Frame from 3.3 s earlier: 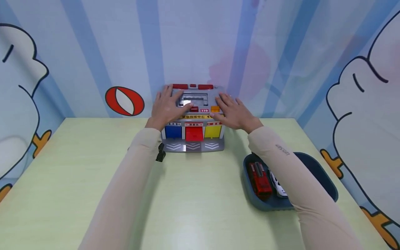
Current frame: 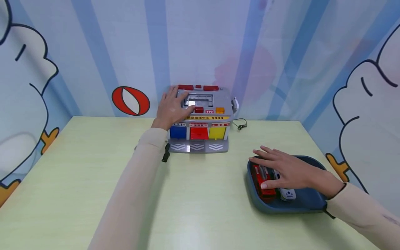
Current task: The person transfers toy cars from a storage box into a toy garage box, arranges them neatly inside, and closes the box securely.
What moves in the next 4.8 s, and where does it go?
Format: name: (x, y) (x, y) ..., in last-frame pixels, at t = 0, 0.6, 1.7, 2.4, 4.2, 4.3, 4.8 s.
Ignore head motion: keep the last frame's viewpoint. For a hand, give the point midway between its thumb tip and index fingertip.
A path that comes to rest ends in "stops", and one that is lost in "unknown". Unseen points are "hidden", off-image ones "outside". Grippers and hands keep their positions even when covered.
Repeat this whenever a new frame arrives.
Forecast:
red toy fire truck: (264, 181) (264, 181) (266, 187) (264, 186) (238, 172) (235, 172) (222, 169)
right hand: (250, 168) (252, 182) (255, 188) (255, 187) (231, 177) (228, 176) (218, 173)

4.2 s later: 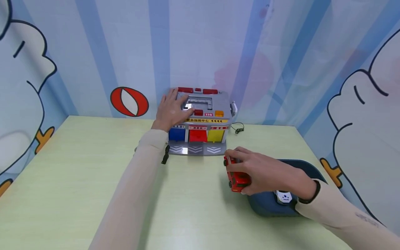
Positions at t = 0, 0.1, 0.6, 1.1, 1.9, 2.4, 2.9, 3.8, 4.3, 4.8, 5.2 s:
red toy fire truck: (237, 174) (234, 174) (221, 171) (212, 171) (202, 168) (196, 162) (194, 159) (194, 153) (194, 150) (193, 147) (193, 147)
right hand: (230, 179) (227, 178) (217, 175) (208, 174) (199, 170) (194, 164) (191, 161) (195, 153) stops

